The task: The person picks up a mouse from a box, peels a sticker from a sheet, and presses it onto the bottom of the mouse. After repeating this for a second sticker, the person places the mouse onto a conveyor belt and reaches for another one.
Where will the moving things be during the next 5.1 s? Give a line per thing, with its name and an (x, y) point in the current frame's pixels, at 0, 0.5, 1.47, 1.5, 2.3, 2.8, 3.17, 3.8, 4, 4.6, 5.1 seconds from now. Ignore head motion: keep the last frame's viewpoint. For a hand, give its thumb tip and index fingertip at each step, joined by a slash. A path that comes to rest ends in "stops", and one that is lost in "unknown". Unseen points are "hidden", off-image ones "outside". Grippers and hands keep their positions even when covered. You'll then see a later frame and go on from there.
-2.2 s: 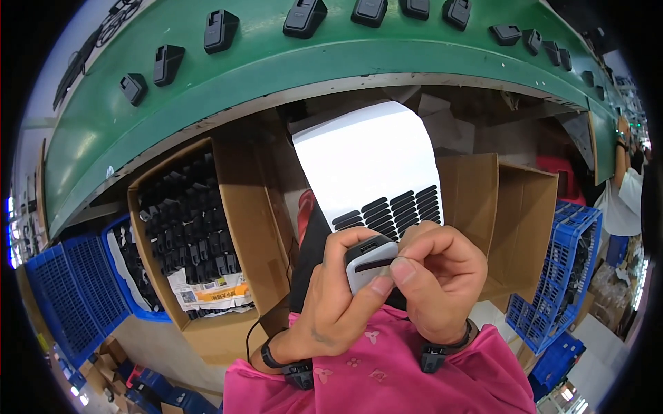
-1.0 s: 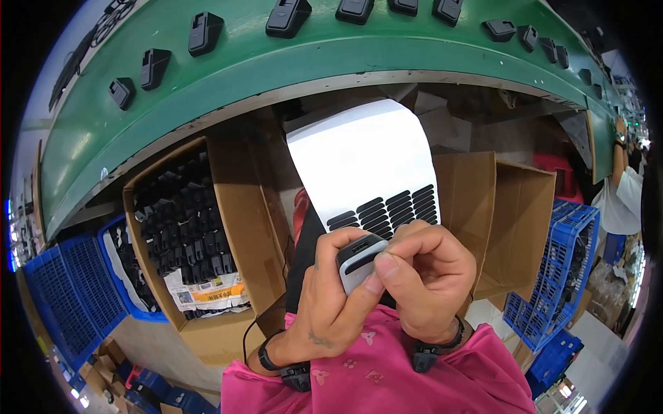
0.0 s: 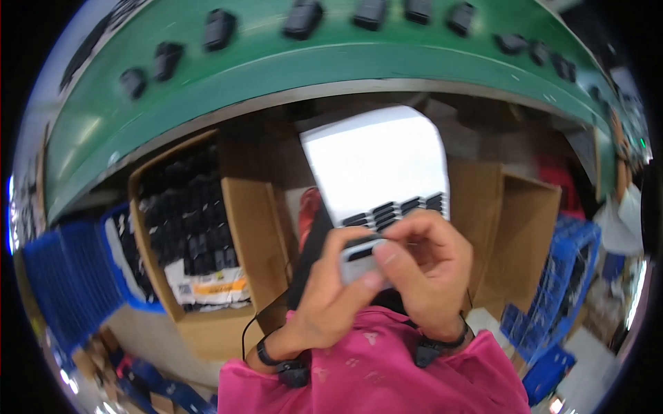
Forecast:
black mouse with grey base: (363, 262) (186, 266) hidden hidden hidden hidden hidden hidden hidden hidden hidden
black mouse with grey base: (133, 83) (133, 83) (133, 83) (128, 77) (358, 238) (394, 260) (394, 261) (392, 258) (390, 258) (379, 267) (337, 258)
black strip sticker: hidden hidden hidden hidden (421, 218) (402, 259) (401, 261) (398, 256) (396, 255) (371, 261) (344, 288)
left hand: (376, 270)/(368, 233) (199, 258)/(188, 259) (142, 72)/(120, 74) (144, 69)/(125, 69) (366, 255)/(359, 200) (400, 276)/(401, 226) (400, 274)/(400, 225) (398, 273)/(397, 225) (396, 273)/(394, 224) (386, 276)/(375, 221) (341, 270)/(342, 221)
right hand: (390, 247)/(396, 234) (499, 204)/(491, 197) (478, 234)/(476, 229) (462, 235)/(463, 228) (436, 228)/(440, 228) (430, 264)/(431, 258) (432, 262)/(431, 256) (425, 258)/(426, 250) (422, 254)/(425, 246) (390, 285)/(400, 264) (394, 225)/(408, 201)

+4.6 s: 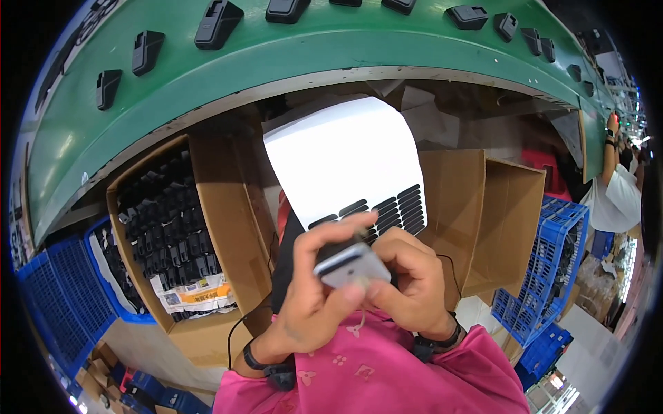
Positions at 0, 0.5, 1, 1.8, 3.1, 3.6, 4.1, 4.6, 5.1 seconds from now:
black mouse with grey base: (352, 266) (307, 262) (311, 253) (343, 266) (335, 269) (325, 272) (167, 273) (164, 281) hidden
black strip sticker: (340, 264) (318, 292) (317, 283) hidden hidden hidden hidden hidden hidden
black strip sticker: hidden hidden (351, 209) (347, 263) (335, 258) (325, 258) hidden hidden hidden
left hand: (357, 279)/(341, 222) (311, 275)/(310, 223) (256, 255)/(304, 206) (351, 281)/(338, 228) (345, 282)/(329, 230) (333, 284)/(322, 231) (164, 270)/(155, 261) (166, 284)/(160, 282) (101, 110)/(74, 103)
right hand: (364, 285)/(372, 262) (364, 222)/(376, 196) (369, 215)/(374, 209) (366, 264)/(371, 259) (369, 252)/(380, 256) (364, 245)/(357, 246) (436, 192)/(428, 194) (478, 179)/(470, 178) (445, 200)/(447, 188)

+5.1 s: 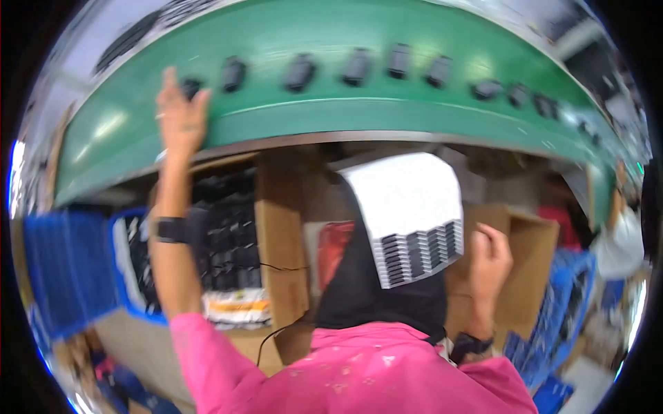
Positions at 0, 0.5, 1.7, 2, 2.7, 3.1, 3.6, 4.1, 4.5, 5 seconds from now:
black mouse with grey base: (191, 89) (273, 165) (431, 260) (437, 271) (438, 269) (435, 269) (428, 268) (403, 270) (403, 259) (424, 276)
black strip sticker: hidden hidden (460, 272) (448, 264) (443, 261) (438, 264) (428, 257) (399, 292) (404, 282) hidden
black strip sticker: hidden hidden hidden hidden hidden hidden hidden hidden (413, 237) (434, 272)
left hand: (204, 95)/(178, 74) (243, 142)/(262, 116) (433, 272)/(433, 234) (439, 284)/(444, 247) (440, 280)/(446, 245) (436, 282)/(442, 246) (436, 280)/(434, 240) (386, 262)/(401, 239) (357, 249)/(398, 228) (427, 298)/(428, 244)
right hand: (483, 237)/(484, 229) (455, 251)/(471, 234) (476, 268)/(484, 263) (464, 268)/(472, 263) (460, 263)/(464, 260) (457, 259)/(460, 257) (437, 287)/(437, 278) (428, 249)/(436, 234) (428, 245)/(432, 243) (451, 276)/(451, 273)

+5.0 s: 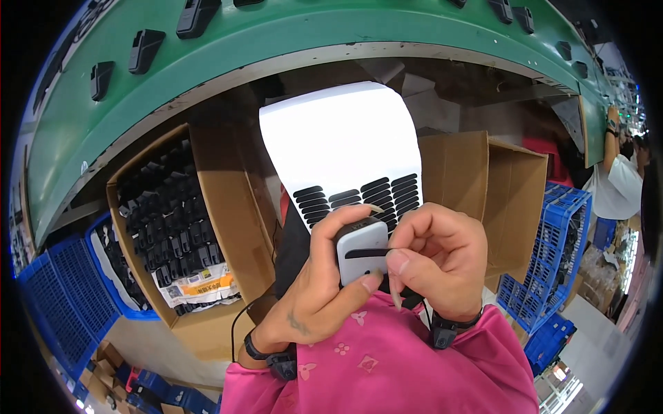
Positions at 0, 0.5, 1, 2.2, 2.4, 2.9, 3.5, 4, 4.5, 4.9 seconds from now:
black mouse with grey base: (362, 253) (369, 259) (366, 257) (343, 252) (315, 240) (175, 296) (159, 290) (160, 278) hidden hidden
black mouse with grey base: (101, 80) (101, 80) (101, 80) (101, 80) (101, 80) (101, 80) (101, 80) (101, 80) (101, 80) (75, 72)
black strip sticker: (367, 253) (374, 255) (370, 251) (341, 229) (301, 222) hidden hidden hidden hidden hidden
left hand: (370, 282)/(359, 207) (376, 286)/(368, 214) (375, 284)/(367, 213) (358, 279)/(342, 206) (304, 221)/(319, 213) (185, 286)/(180, 292) (164, 287)/(155, 291) (162, 278)/(156, 275) (77, 123)/(54, 119) (81, 80)/(81, 68)
right hand: (396, 257)/(395, 252) (405, 256)/(404, 250) (400, 252)/(400, 248) (427, 210)/(446, 224) (450, 192)/(467, 209) (515, 149)/(511, 166) (492, 143)/(491, 155) (493, 179)/(493, 189) (489, 151)/(486, 162) (391, 192)/(403, 171)

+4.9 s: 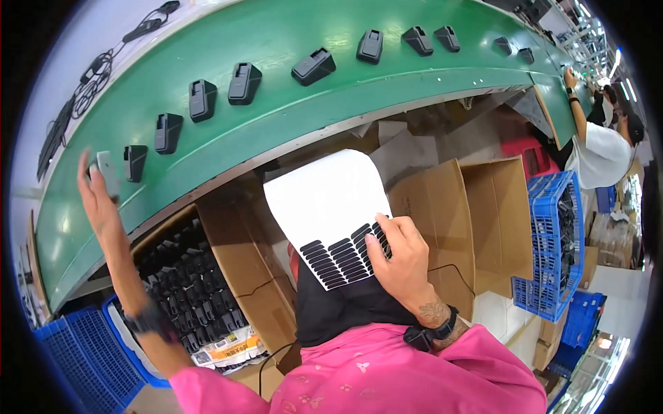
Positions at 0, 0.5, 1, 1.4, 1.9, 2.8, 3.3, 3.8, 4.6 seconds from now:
black mouse with grey base: (105, 174) (363, 230) (337, 282) (366, 286) (364, 285) (353, 286) (327, 289) (293, 284) (344, 296)
black strip sticker: hidden hidden (390, 264) (364, 282) (360, 279) (349, 275) (317, 278) (276, 307) hidden
left hand: (95, 172)/(90, 159) (360, 254)/(341, 218) (344, 289)/(326, 253) (374, 293)/(358, 259) (373, 293)/(357, 259) (361, 290)/(349, 259) (316, 283)/(315, 253) (306, 299)/(273, 263) (360, 298)/(343, 268)
right hand: (375, 239)/(381, 220) (389, 227)/(391, 218) (401, 259)/(405, 256) (387, 276)/(388, 272) (381, 273)/(386, 270) (375, 262)/(390, 265) (392, 249)/(392, 247) (352, 251)/(354, 241) (382, 290)/(384, 283)

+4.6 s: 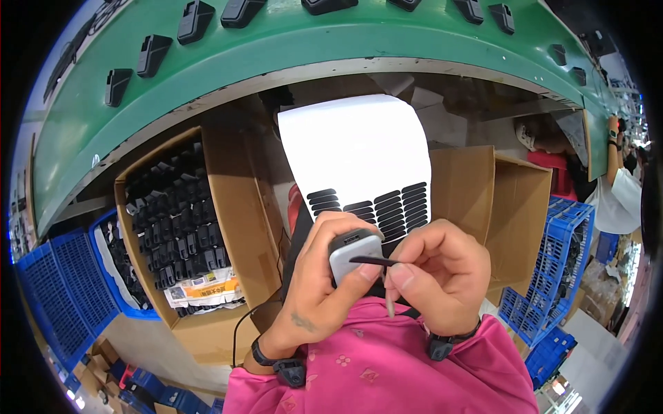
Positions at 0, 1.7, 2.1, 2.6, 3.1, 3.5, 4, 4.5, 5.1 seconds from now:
black mouse with grey base: (355, 258) (371, 264) (367, 260) (217, 256) (229, 275) (228, 279) hidden hidden hidden
black mouse with grey base: (117, 87) (117, 87) (117, 87) (117, 87) (117, 87) (117, 87) (97, 96) (331, 197) (356, 212)
black strip sticker: (373, 261) (374, 259) (370, 247) (210, 242) hidden hidden hidden hidden hidden
left hand: (375, 266)/(365, 223) (392, 271)/(375, 238) (383, 265)/(377, 239) (208, 250)/(215, 235) (239, 277)/(231, 278) (207, 268)/(204, 269) (104, 93)/(92, 87) (353, 214)/(320, 156) (369, 221)/(355, 174)
right hand: (410, 266)/(413, 257) (397, 254)/(404, 253) (406, 242)/(426, 242) (462, 205)/(470, 215) (462, 200)/(469, 209) (448, 213)/(456, 221) (377, 224)/(390, 195) (395, 209)/(403, 188) (430, 218)/(432, 217)

